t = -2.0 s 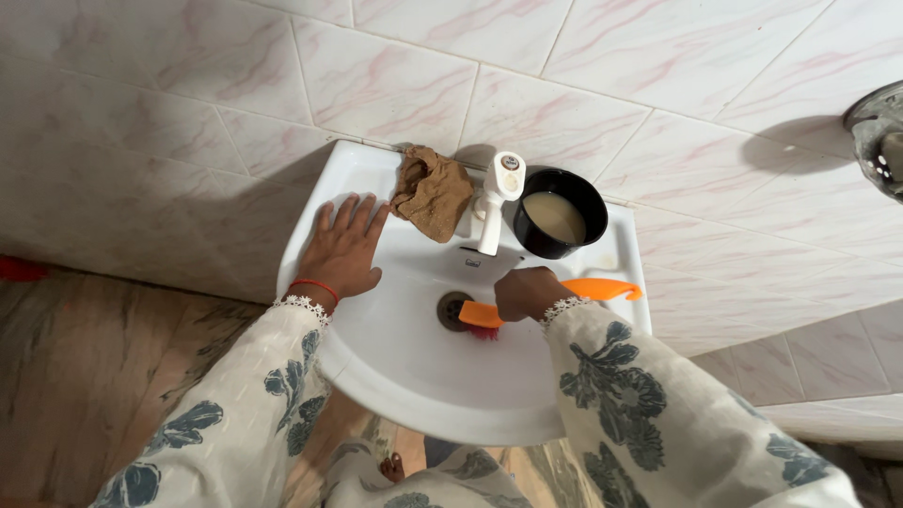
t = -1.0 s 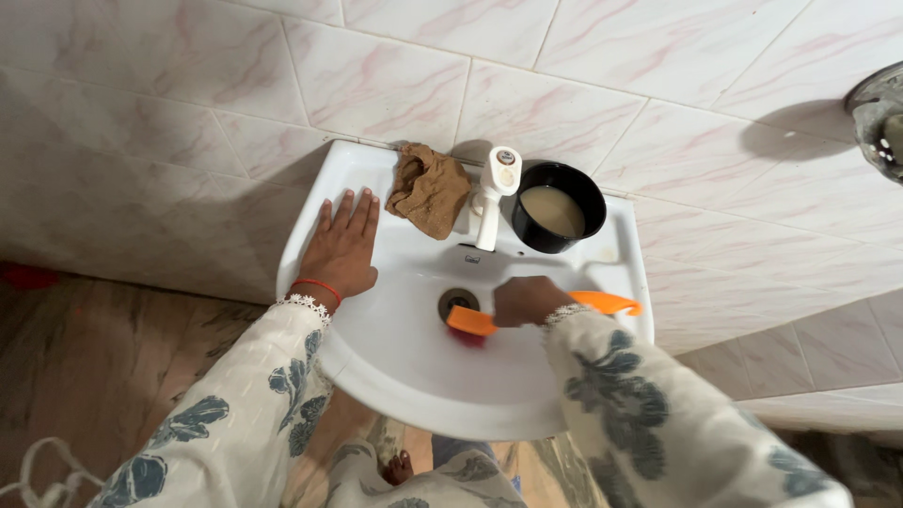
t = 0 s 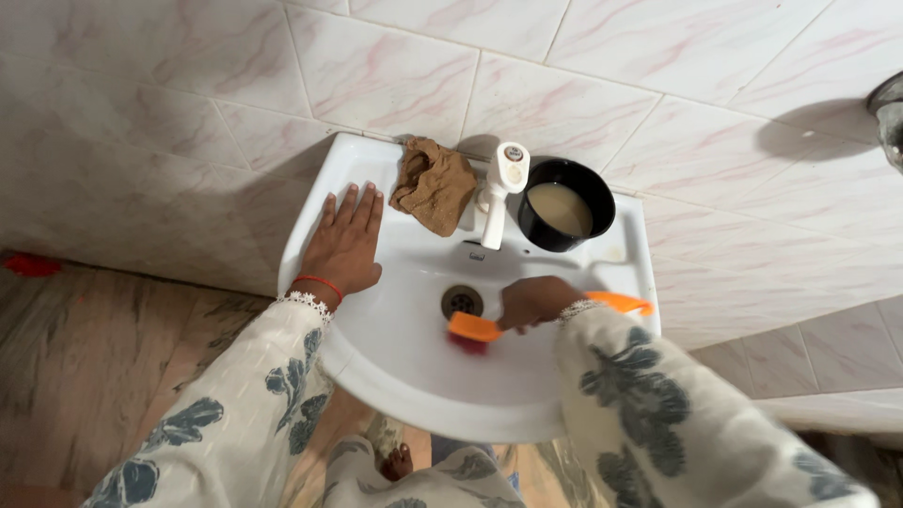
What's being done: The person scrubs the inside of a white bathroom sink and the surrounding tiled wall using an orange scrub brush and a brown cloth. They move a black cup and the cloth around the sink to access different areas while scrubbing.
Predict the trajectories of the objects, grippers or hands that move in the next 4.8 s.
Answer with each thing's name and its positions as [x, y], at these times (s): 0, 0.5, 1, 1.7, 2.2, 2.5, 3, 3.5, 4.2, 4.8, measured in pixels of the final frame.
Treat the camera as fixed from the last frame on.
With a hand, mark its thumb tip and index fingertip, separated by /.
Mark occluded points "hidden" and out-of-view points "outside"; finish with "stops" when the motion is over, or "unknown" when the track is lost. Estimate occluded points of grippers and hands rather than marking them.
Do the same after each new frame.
orange scrub brush with red bristles: [495, 329] [500, 330] [520, 324] [489, 324] [450, 315] [453, 318] [455, 316] [449, 304] [452, 320] [467, 319]
left hand: [367, 262]/[376, 194] [365, 263]/[374, 194] [371, 265]/[376, 195] [374, 263]/[378, 195] [376, 268]/[377, 195] [378, 270]/[377, 194] [380, 271]/[377, 194] [377, 265]/[377, 194] [375, 265]/[377, 194] [390, 262]/[377, 194]
right hand: [500, 329]/[520, 330] [504, 331]/[527, 334] [530, 318]/[543, 318] [491, 328]/[515, 332] [459, 317]/[469, 321] [460, 318]/[488, 331] [459, 317]/[485, 328] [449, 319]/[451, 312] [468, 316]/[475, 320] [489, 313]/[497, 316]

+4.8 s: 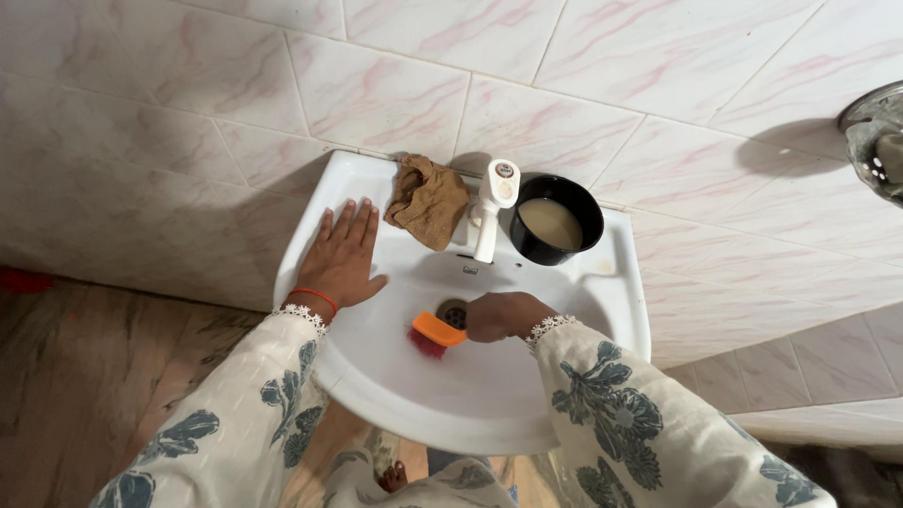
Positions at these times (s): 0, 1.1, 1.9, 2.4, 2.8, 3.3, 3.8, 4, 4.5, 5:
orange scrub brush with red bristles: [460, 334] [448, 308] [470, 313] [475, 306] [522, 305] [543, 234] [541, 231] [542, 236] [557, 206] [563, 207]
left hand: [383, 277]/[371, 209] [402, 265]/[374, 203] [397, 267]/[374, 204] [398, 264]/[377, 202] [398, 250]/[375, 205] [391, 270]/[373, 206] [400, 254]/[372, 205] [394, 245]/[369, 201] [406, 214]/[375, 163] [449, 242]/[435, 166]
right hand: [481, 329]/[489, 332] [470, 306]/[468, 298] [485, 329]/[483, 316] [500, 323]/[492, 306] [541, 312]/[538, 308] [561, 236]/[554, 236] [561, 231]/[564, 240] [559, 237]/[558, 242] [579, 210]/[567, 205] [587, 206]/[584, 222]

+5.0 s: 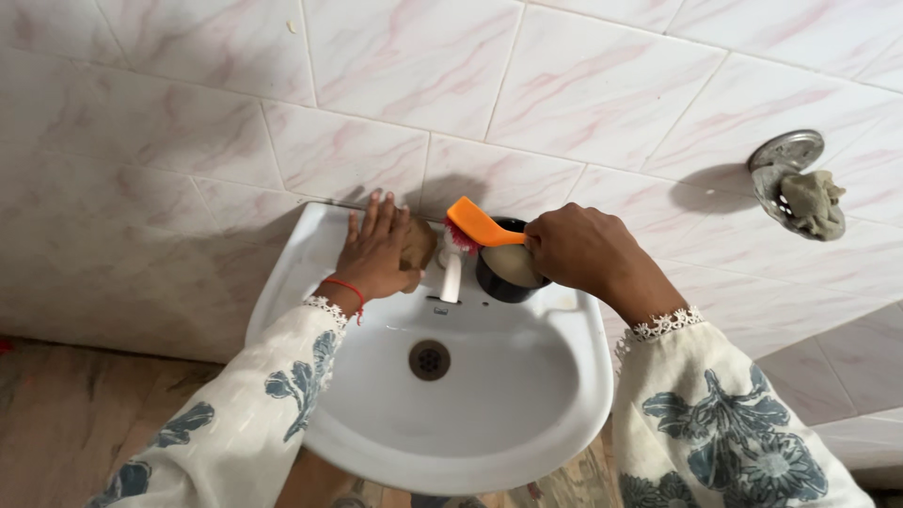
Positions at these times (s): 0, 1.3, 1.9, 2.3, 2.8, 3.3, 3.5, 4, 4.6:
orange scrub brush with red bristles: [516, 238] [532, 246] [540, 261] [551, 279] [544, 289] [530, 293] [503, 308] [548, 319] [490, 320]
black cup: [511, 264] [511, 264] [518, 268] [526, 307] [509, 326] [479, 337] [452, 345] [438, 355] [438, 355]
left hand: [419, 275]/[402, 206] [459, 248]/[433, 185] [451, 262]/[433, 206] [403, 287]/[400, 223] [394, 295]/[398, 230] [399, 303]/[397, 231] [400, 305]/[397, 232] [399, 309]/[401, 231] [406, 288]/[400, 235]
right hand: [536, 236]/[537, 251] [550, 248]/[551, 255] [544, 275]/[564, 259] [565, 298]/[561, 275] [548, 318]/[548, 298] [519, 326]/[525, 319] [488, 339]/[500, 328] [548, 326]/[568, 326] [475, 324]/[478, 329]

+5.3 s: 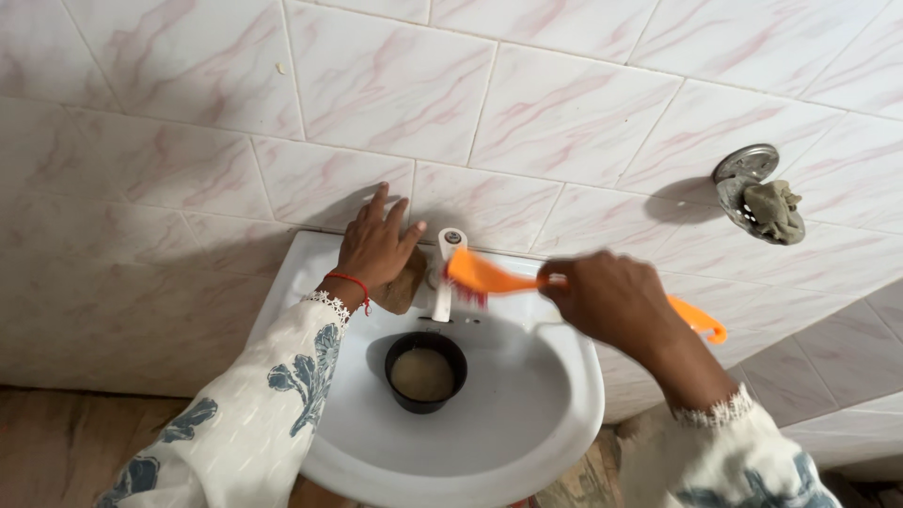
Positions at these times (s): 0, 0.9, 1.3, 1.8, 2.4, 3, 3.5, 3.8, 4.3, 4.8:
orange scrub brush with red bristles: [536, 284] [498, 258] [546, 295] [493, 289] [549, 292] [528, 292] [475, 284] [559, 303] [501, 290] [471, 285]
left hand: [423, 228]/[406, 201] [480, 234]/[442, 204] [480, 247]/[448, 210] [473, 258]/[460, 218] [467, 260]/[455, 223] [480, 265]/[453, 225] stops
right hand: [546, 295]/[545, 290] [519, 266]/[521, 274] [559, 302]/[558, 308] [500, 309]/[500, 313] [542, 312]/[547, 312] [532, 311]/[531, 310] [484, 308]/[483, 313] [555, 319]/[557, 321] [513, 309]/[513, 312] [479, 306]/[481, 313]

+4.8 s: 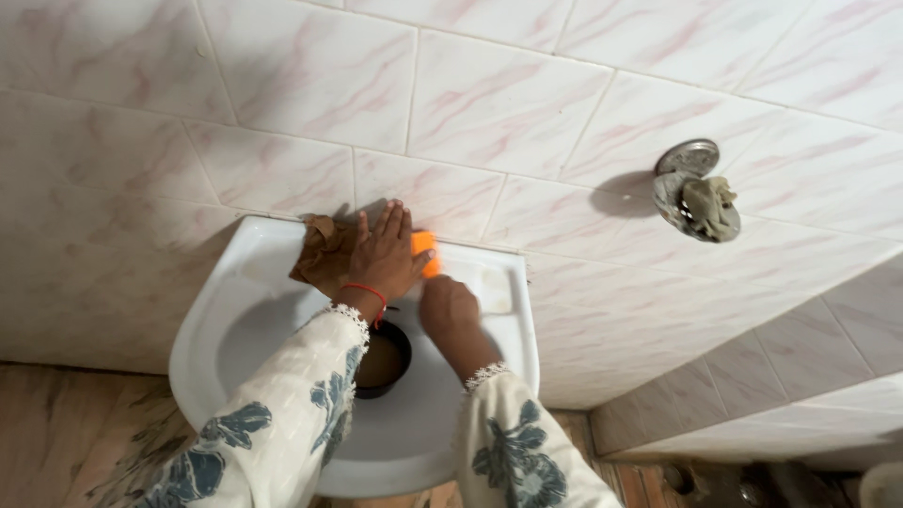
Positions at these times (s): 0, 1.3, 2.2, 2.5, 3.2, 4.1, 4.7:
orange scrub brush with red bristles: [430, 271] [503, 282] [504, 285] [506, 315] [429, 267] [465, 276] [436, 291]
right hand: [437, 292]/[440, 298] [520, 303]/[521, 309] [526, 302]/[524, 306] [532, 326]/[529, 331] [434, 296]/[438, 298] [477, 295]/[478, 300] [456, 299]/[456, 306]

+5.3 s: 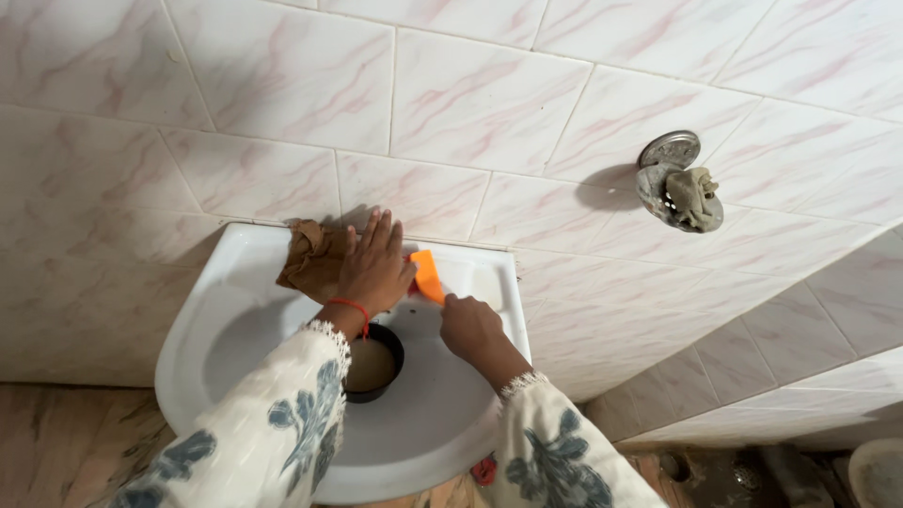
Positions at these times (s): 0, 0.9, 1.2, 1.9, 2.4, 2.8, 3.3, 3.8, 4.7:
orange scrub brush with red bristles: [437, 295] [449, 278] [453, 283] [451, 298] [461, 310] [456, 298] [459, 292] [455, 283] [470, 322]
left hand: [415, 262]/[399, 224] [440, 294]/[430, 289] [442, 291]/[432, 293] [434, 302]/[426, 304] [442, 319]/[439, 313] [443, 305]/[436, 298] [447, 308]/[438, 301] [446, 295]/[434, 292] [457, 333]/[448, 328]
right hand: [450, 310]/[452, 313] [497, 303]/[508, 271] [493, 301]/[508, 268] [495, 288]/[518, 263] [488, 294]/[513, 265] [492, 293]/[514, 269] [492, 291]/[517, 268] [506, 287]/[526, 268] [554, 267]/[558, 259]

